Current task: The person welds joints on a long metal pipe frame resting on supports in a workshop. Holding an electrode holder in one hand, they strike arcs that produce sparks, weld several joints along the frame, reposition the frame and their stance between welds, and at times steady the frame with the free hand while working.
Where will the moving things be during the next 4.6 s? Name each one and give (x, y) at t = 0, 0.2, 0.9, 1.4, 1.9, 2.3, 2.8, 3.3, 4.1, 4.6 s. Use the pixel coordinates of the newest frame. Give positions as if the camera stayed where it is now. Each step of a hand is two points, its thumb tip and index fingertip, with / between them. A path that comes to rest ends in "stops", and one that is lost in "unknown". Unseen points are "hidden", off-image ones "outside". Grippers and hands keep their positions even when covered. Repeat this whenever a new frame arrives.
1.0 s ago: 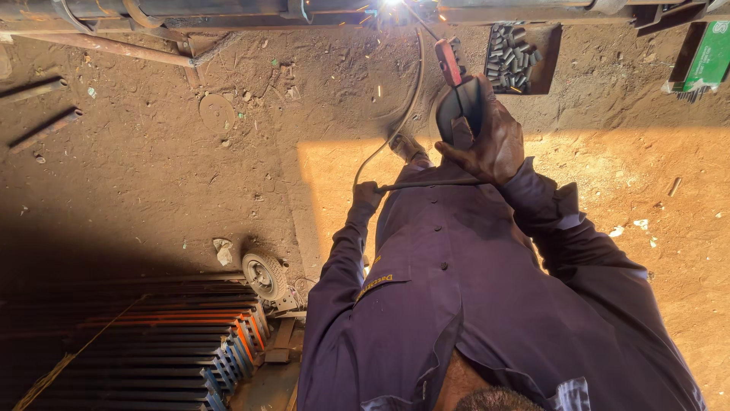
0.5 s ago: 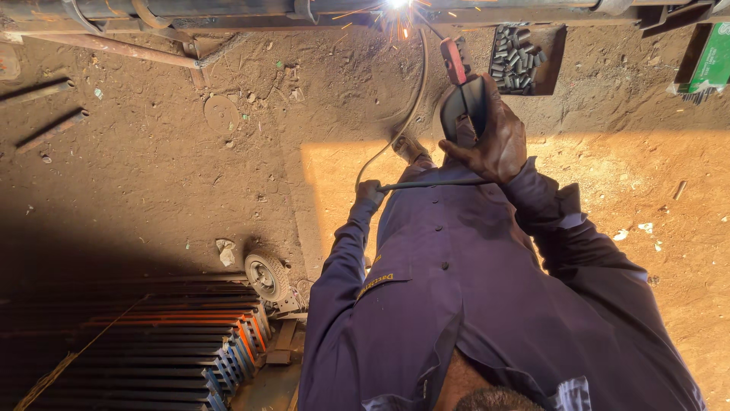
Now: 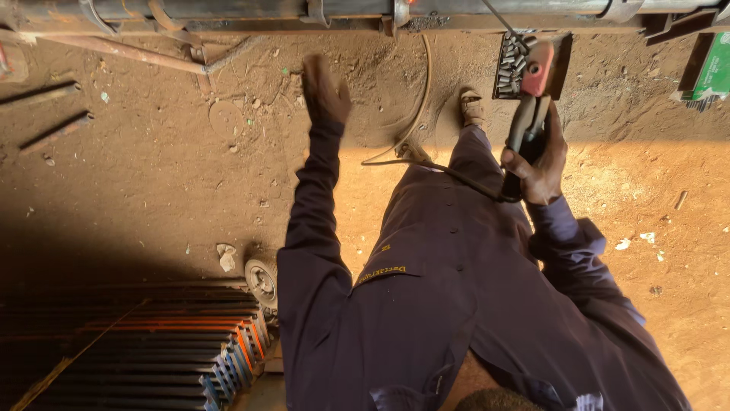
red and black electrode holder with rod: (530, 100) (550, 126) (572, 134) (597, 126) (604, 114) (599, 107) (547, 150) (542, 146) (555, 145) (543, 134)
left hand: (344, 79)/(326, 55) (330, 31)/outside (441, 93)/(440, 90) (474, 84)/(473, 69) (482, 85)/(488, 69) (511, 81)/(508, 70) (527, 80)/(537, 74) (523, 72)/(526, 63) (518, 71)/(534, 51) (416, 62)/(418, 62)
right hand: (502, 154)/(544, 100) (516, 173)/(565, 126) (537, 178)/(586, 130) (568, 174)/(610, 117) (577, 163)/(616, 109) (561, 153)/(607, 102) (501, 183)/(566, 151) (499, 177)/(563, 145) (509, 174)/(573, 147) (499, 172)/(559, 135)

